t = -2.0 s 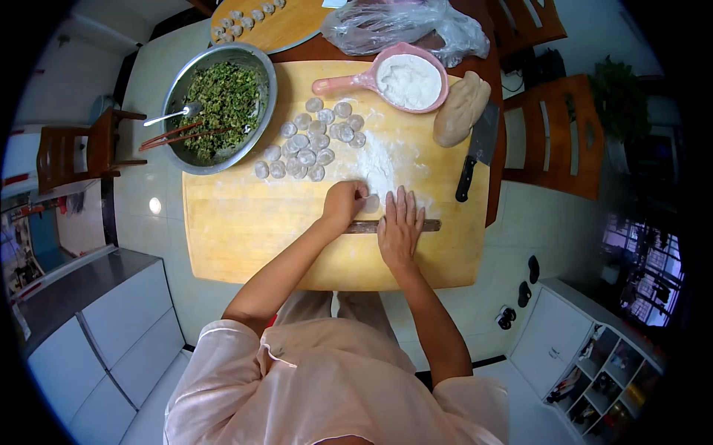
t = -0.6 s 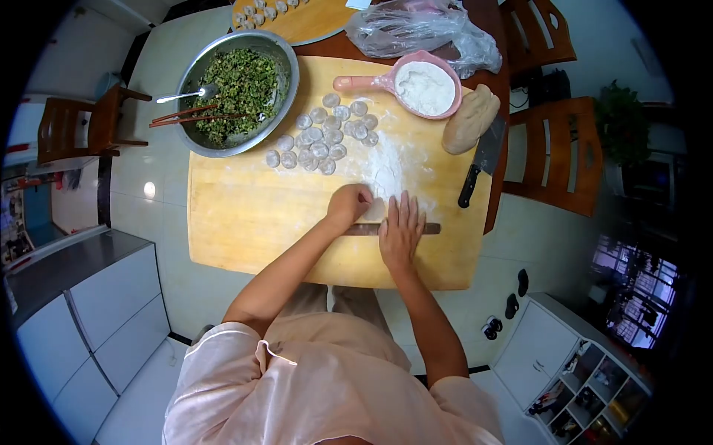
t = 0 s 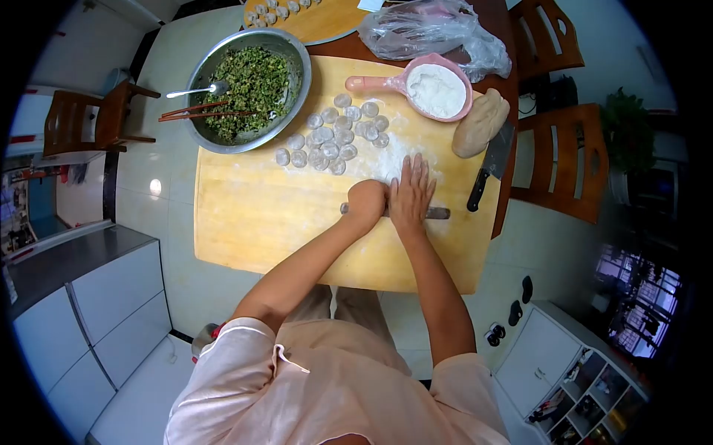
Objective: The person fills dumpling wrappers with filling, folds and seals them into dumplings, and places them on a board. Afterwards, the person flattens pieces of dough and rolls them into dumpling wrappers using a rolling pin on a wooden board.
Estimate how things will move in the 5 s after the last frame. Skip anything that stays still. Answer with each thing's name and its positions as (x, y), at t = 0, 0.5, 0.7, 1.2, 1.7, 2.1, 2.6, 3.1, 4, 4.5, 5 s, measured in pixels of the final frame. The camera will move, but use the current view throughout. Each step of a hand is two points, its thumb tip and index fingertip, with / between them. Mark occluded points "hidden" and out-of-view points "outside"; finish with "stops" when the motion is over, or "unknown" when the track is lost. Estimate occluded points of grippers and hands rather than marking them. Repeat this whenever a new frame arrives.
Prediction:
dark wooden rolling pin: (396, 211) (397, 219) (395, 229) (397, 225) (397, 221) (392, 237) (393, 233) (391, 233) (390, 237) (391, 235) (391, 231)
round dough wrapper: (384, 209) (384, 207) (380, 214) (381, 211) (379, 208) (375, 213) (374, 211) stops
left hand: (382, 203)/(379, 200) (379, 201)/(379, 199) (374, 210)/(372, 206) (371, 209)/(372, 203) (371, 208)/(370, 200) (367, 209)/(366, 204) (366, 210)/(364, 209) (361, 210)/(361, 205) (362, 202)/(360, 200) (362, 207)/(360, 202) (361, 209)/(360, 204)
right hand: (395, 182)/(408, 159) (396, 198)/(407, 175) (396, 218)/(405, 195) (393, 208)/(402, 183) (393, 199)/(403, 175) (390, 228)/(401, 204) (393, 220)/(401, 196) (392, 221)/(402, 198) (390, 229)/(399, 206) (392, 223)/(400, 202) (391, 217)/(399, 195)

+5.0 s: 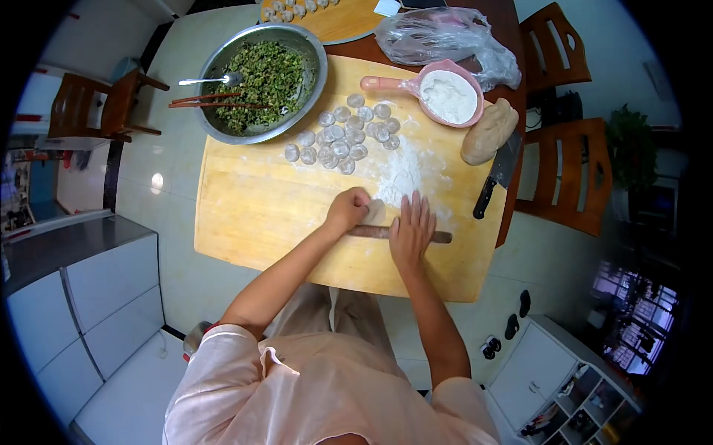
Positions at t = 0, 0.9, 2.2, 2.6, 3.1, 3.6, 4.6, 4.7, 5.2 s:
dark wooden rolling pin: (398, 234) (437, 216) (404, 229) (403, 228) (402, 229) (399, 238) (397, 248) (397, 262) (425, 258)
round dough wrapper: (375, 211) (282, 188) stops
round dough piece: (346, 166) (341, 169) hidden hidden hidden (380, 226) (377, 231) (365, 230) (414, 233)
left hand: (368, 210)/(367, 205) (346, 187)/(345, 182) (384, 216)/(382, 215) (378, 216)/(377, 213) (381, 216)/(379, 215) (376, 219)/(375, 217) (369, 222)/(370, 219) (357, 226)/(356, 225) (404, 230)/(406, 225)
right hand: (398, 220)/(408, 197) (438, 226)/(443, 211) (398, 208)/(407, 184) (397, 205)/(406, 181) (395, 203)/(407, 179) (394, 219)/(404, 194) (388, 235)/(402, 210) (389, 266)/(398, 242) (423, 263)/(429, 242)

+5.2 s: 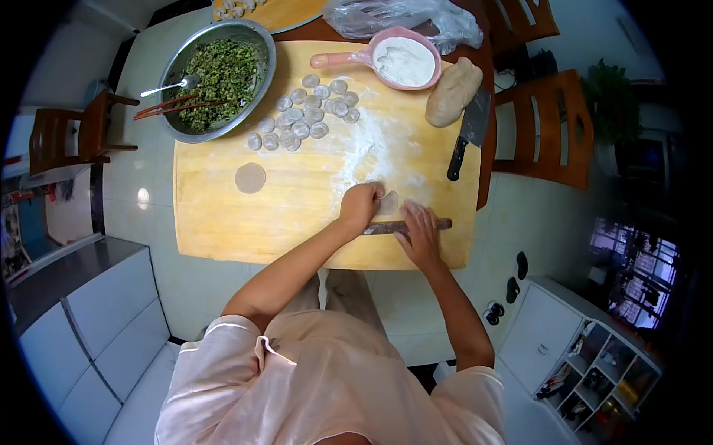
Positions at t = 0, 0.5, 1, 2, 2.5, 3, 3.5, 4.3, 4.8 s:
dark wooden rolling pin: (401, 226) (399, 225) (394, 226) (392, 231) (390, 228) (389, 225) (388, 219) (385, 231) (383, 233)
round dough piece: (388, 202) (383, 203) (378, 202) (370, 211) (365, 210) (367, 211) (362, 208) (354, 209) (362, 209)
left hand: (376, 201)/(377, 196) (375, 196)/(376, 194) (370, 195)/(370, 193) (361, 206)/(361, 202) (355, 210)/(356, 204) (356, 214)/(356, 206) (352, 213)/(350, 212) (345, 196)/(346, 196) (350, 200)/(351, 199)
right hand: (400, 231)/(403, 209) (397, 215)/(404, 190) (393, 218)/(400, 195) (389, 227)/(398, 202) (387, 222)/(393, 199) (382, 213)/(388, 187) (376, 200)/(382, 175) (375, 224)/(380, 197) (375, 223)/(382, 198)

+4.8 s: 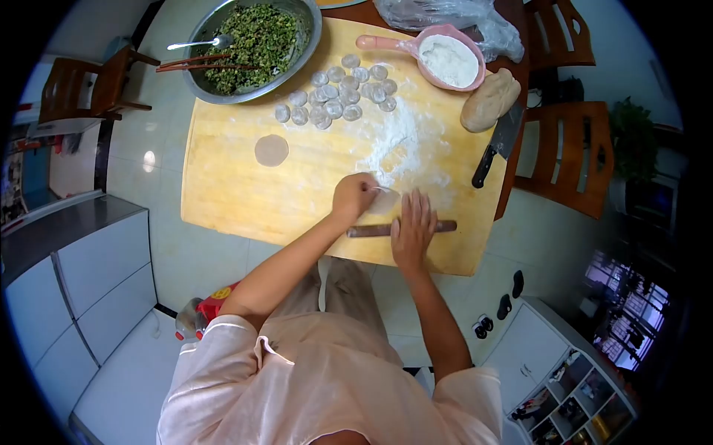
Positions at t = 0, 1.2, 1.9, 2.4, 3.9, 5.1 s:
dark wooden rolling pin: (402, 229) (398, 227) (421, 204) (407, 198) (382, 190) (379, 203)
round dough piece: (383, 201) (297, 180) (239, 125) stops
round dough piece: (282, 113) (282, 113) (282, 113) (291, 133) hidden (362, 191)
left hand: (374, 190)/(374, 188) (291, 176)/(291, 168) (269, 147)/(266, 123) (289, 140)/(290, 134) (366, 177)/(365, 174) (353, 188)/(355, 182)
right hand: (396, 217)/(408, 193) (389, 224)/(399, 202) (419, 212)/(426, 195) (403, 206)/(410, 189) (384, 162)/(395, 138) (374, 180)/(385, 155)

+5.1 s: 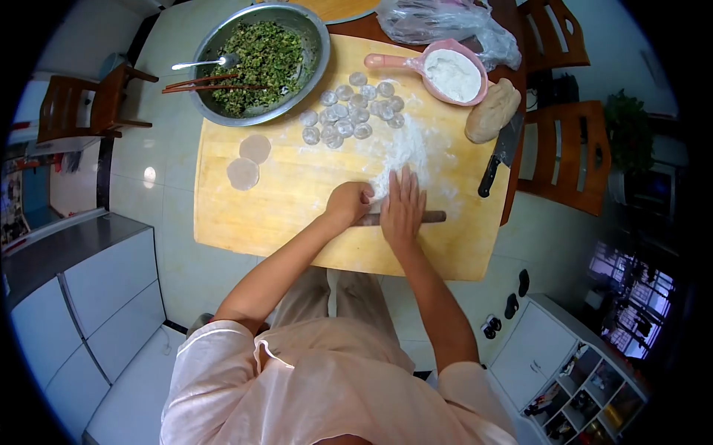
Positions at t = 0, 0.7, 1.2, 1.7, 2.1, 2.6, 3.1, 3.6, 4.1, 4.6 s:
left hand: (366, 204)/(368, 199) (364, 196)/(361, 194) (365, 195)/(361, 196) (365, 196)/(364, 190) (363, 194)/(362, 193) (362, 200)/(363, 190) (359, 202)/(358, 197) (362, 203)/(363, 196) (358, 202)/(359, 199) (352, 203)/(354, 198)
right hand: (387, 197)/(397, 172) (384, 185)/(396, 160) (381, 173)/(396, 148) (381, 173)/(396, 148) (382, 175)/(396, 151) (384, 182)/(396, 158) (384, 190)/(395, 166) (383, 185)/(396, 160) (383, 188)/(395, 165) (385, 202)/(396, 178)

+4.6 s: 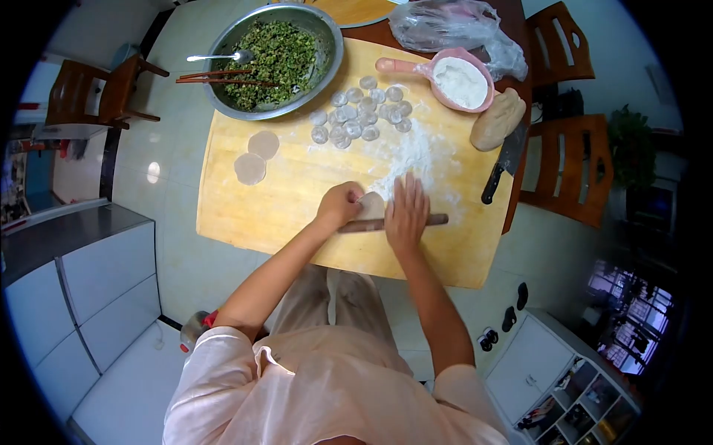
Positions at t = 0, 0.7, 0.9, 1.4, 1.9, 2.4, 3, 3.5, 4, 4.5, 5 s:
dark wooden rolling pin: (393, 224) (394, 207) (393, 234) (392, 237) (415, 225) (414, 218) (408, 200) stops
round dough piece: (371, 206) (378, 203) (361, 206) (339, 208) (307, 197) (276, 187) stops
round dough piece: (320, 135) (320, 135) (320, 135) (320, 135) (315, 135) (400, 204) hidden hidden hidden hidden hidden
left hand: (356, 203)/(359, 198) (370, 194)/(367, 191) (355, 196)/(357, 194) (335, 193)/(335, 192) (317, 144)/(316, 141) (394, 202)/(399, 196) (389, 190)/(390, 187) (387, 186)/(385, 189) (382, 189)/(382, 185) stops
right hand: (390, 203)/(401, 180) (386, 171)/(400, 148) (390, 228)/(400, 205) (387, 244)/(392, 223) (419, 234)/(421, 218) (413, 202)/(425, 182) (414, 168)/(425, 147) (411, 168)/(423, 147) (406, 173)/(418, 151) (403, 175)/(417, 153) (402, 169)/(418, 147)

